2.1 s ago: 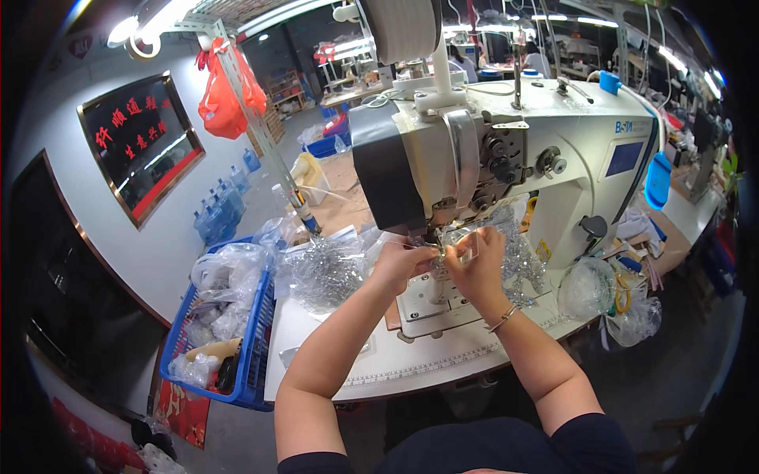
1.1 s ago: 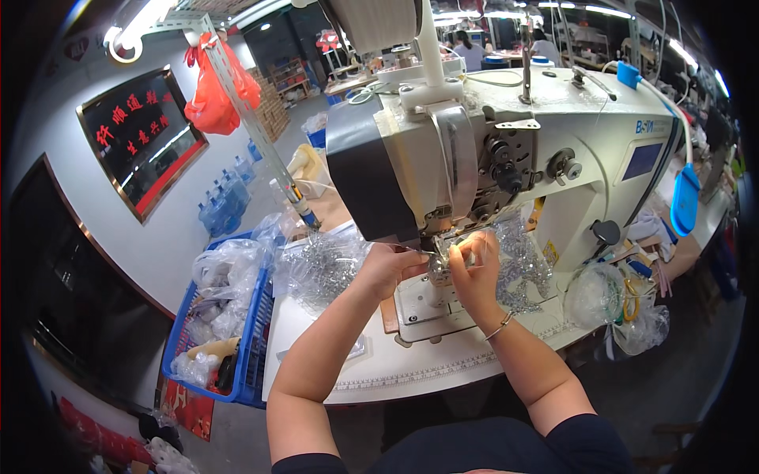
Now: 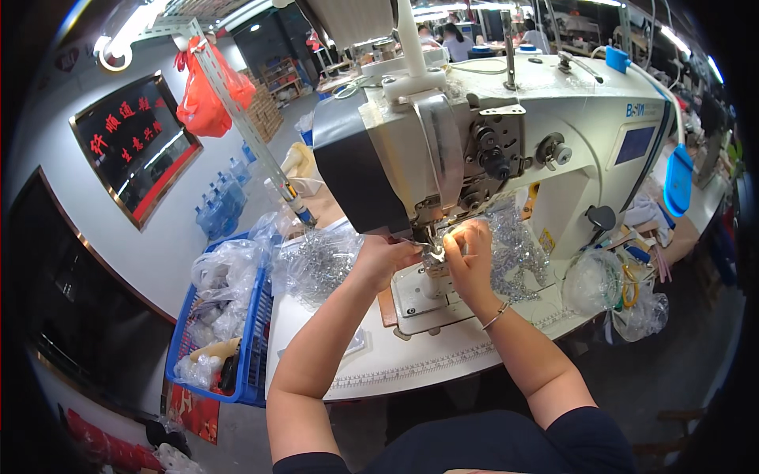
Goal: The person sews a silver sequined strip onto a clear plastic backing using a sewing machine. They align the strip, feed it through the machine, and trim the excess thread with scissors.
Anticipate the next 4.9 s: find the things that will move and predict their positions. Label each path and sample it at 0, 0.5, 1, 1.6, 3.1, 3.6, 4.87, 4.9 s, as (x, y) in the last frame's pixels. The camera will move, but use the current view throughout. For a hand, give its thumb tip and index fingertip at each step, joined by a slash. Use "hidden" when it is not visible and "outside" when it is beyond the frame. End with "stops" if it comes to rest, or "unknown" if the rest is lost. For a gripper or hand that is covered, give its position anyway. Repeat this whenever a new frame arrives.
silver sequined strip on clear backing: (434, 251) (424, 319) (440, 342) (440, 353) (428, 354) stops
thread snips: hidden (496, 322) (474, 340) (468, 342) hidden hidden hidden hidden
left hand: (418, 243)/(418, 228) (417, 322)/(413, 302) (428, 350)/(422, 331) (433, 365)/(427, 347) (424, 379)/(430, 366) stops
right hand: (449, 241)/(455, 240) (490, 327)/(492, 306) (475, 346)/(472, 322) (470, 346)/(469, 336) (448, 361)/(442, 352) stops

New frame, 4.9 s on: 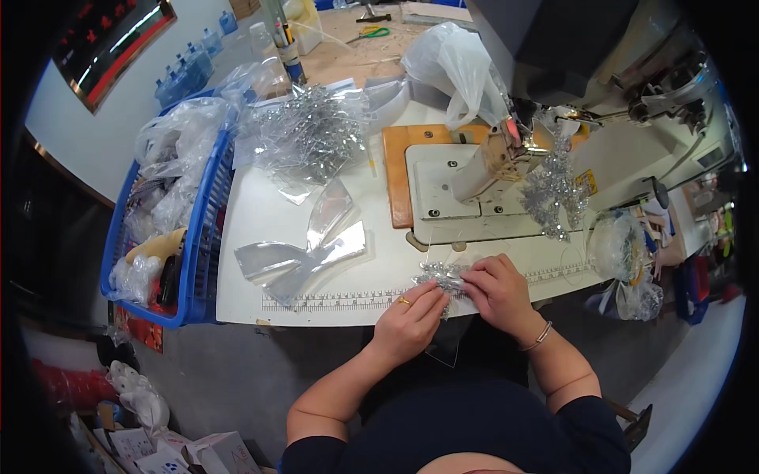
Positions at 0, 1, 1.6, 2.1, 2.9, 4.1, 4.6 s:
silver sequined strip on clear backing: (444, 277) (442, 277) (417, 259) (438, 252) (448, 254) (431, 246) (438, 267)
left hand: (434, 309)/(447, 295) (440, 308)/(448, 292) (404, 251)/(403, 240) (421, 286)/(399, 264) (431, 270)/(408, 238) (424, 266)/(408, 241) (394, 300)/(395, 270)
right hand: (468, 288)/(467, 276) (465, 286)/(464, 275) (487, 300)/(507, 273) (468, 251)/(465, 224) (479, 254)/(509, 211) (457, 263)/(502, 222) (471, 267)/(449, 249)

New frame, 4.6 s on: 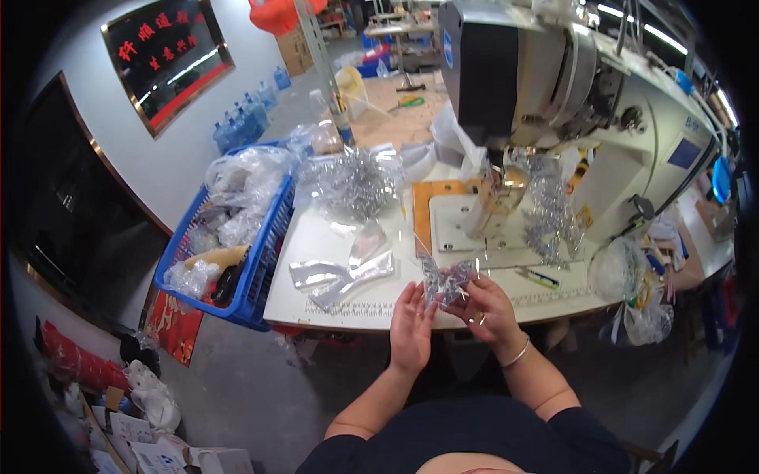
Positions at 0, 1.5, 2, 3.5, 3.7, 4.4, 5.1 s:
silver sequined strip on clear backing: (446, 282) (437, 281) (434, 293) (438, 289) stops
thread snips: (538, 277) (529, 274) (533, 260) (462, 294) (460, 292) (464, 291) (469, 291)
left hand: (410, 306)/(414, 286) (415, 285)/(426, 267) (436, 305)/(445, 309) (443, 306)/(456, 307) (442, 304)/(454, 304) (440, 303)/(457, 302) (447, 306)/(460, 305)
right hand: (472, 280)/(454, 267) (535, 283)/(536, 272) (529, 271)/(525, 260) (473, 307)/(475, 294) (474, 306)/(476, 293) (472, 302)/(473, 289) (466, 300)/(469, 290)

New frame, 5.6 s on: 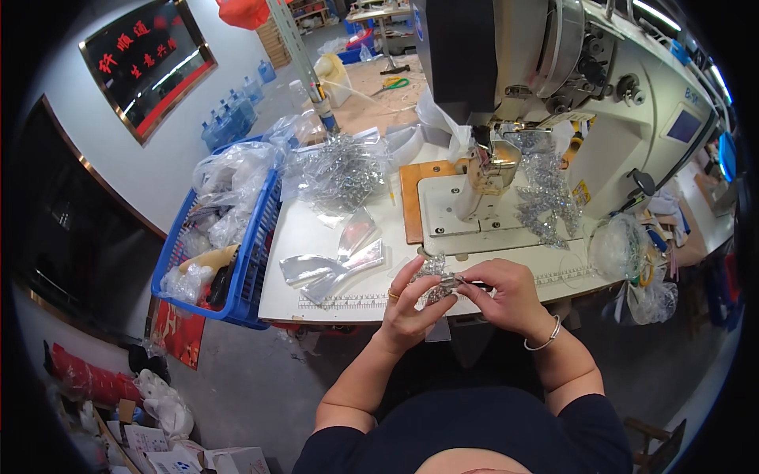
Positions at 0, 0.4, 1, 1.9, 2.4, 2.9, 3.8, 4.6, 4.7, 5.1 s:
silver sequined strip on clear backing: (435, 280) (436, 279) (439, 279) (442, 280) (441, 281) (445, 280) (447, 281) (307, 122) (343, 148) hidden
thread snips: (467, 282) (472, 284) (474, 283) (478, 282) (474, 285) (477, 284) (481, 286) (572, 250) (580, 248) (581, 252)
left hand: (439, 298)/(453, 296) (436, 298)/(454, 295) (438, 300)/(455, 298) (442, 301)/(457, 299) (444, 301)/(457, 299) (445, 299)/(459, 299) (448, 302)/(460, 300) (344, 133)/(341, 125) (363, 149)/(358, 138) (378, 249)/(361, 217)
right hand: (463, 288)/(464, 280) (466, 289)/(466, 279) (468, 289)/(470, 279) (471, 290)/(472, 280) (467, 290)/(468, 280) (470, 290)/(471, 280) (476, 291)/(476, 282) (569, 254)/(574, 242) (577, 253)/(582, 242) (582, 255)/(587, 243)

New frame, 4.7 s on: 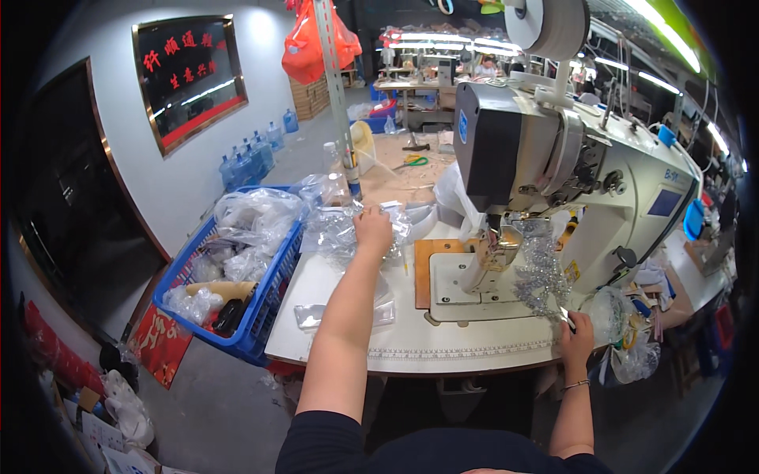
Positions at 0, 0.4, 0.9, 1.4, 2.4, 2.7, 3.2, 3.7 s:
left hand: (388, 220)/(385, 209) (389, 310)/(380, 280) (436, 392)/(441, 387) (452, 402)/(457, 391) (369, 163)/(343, 130) (390, 220)/(366, 195) (448, 423)/(447, 409) (407, 389)/(401, 388)
right hand: (566, 325)/(571, 315) (570, 327)/(576, 317) (529, 372)/(531, 368) (465, 380)/(464, 366) (462, 381)/(460, 366) (461, 383)/(457, 373) (460, 392)/(455, 385) (501, 370)/(503, 358)

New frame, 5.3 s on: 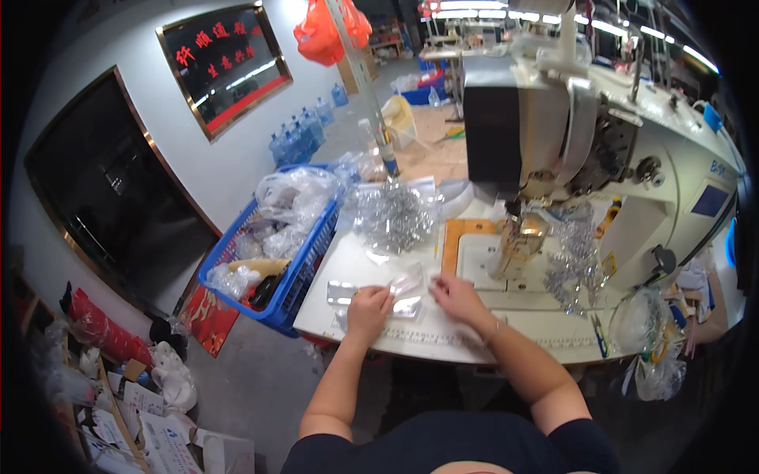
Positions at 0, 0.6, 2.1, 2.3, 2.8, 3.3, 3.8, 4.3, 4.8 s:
clear plastic backing: (391, 296) (404, 287) (381, 291) (252, 318) (484, 343) (477, 324) (489, 329) (480, 326) (480, 326)
silver sequined strip: hidden hidden hidden hidden (567, 294) (567, 294) (567, 294) (570, 295) (507, 363)
left hand: (392, 296)/(388, 292) (419, 278)/(415, 276) (351, 282)/(349, 281) (213, 323)/(216, 318) (489, 301)/(491, 282) (433, 233)/(407, 199) (491, 384)/(503, 348) (492, 382)/(499, 348) (483, 376)/(485, 340)
right hand: (430, 291)/(433, 286) (423, 273)/(424, 263) (416, 287)/(411, 280) (420, 289)/(417, 281) (507, 326)/(502, 327) (523, 317)/(519, 315) (522, 368)/(527, 348) (572, 315)/(591, 291) (527, 373)/(520, 356)

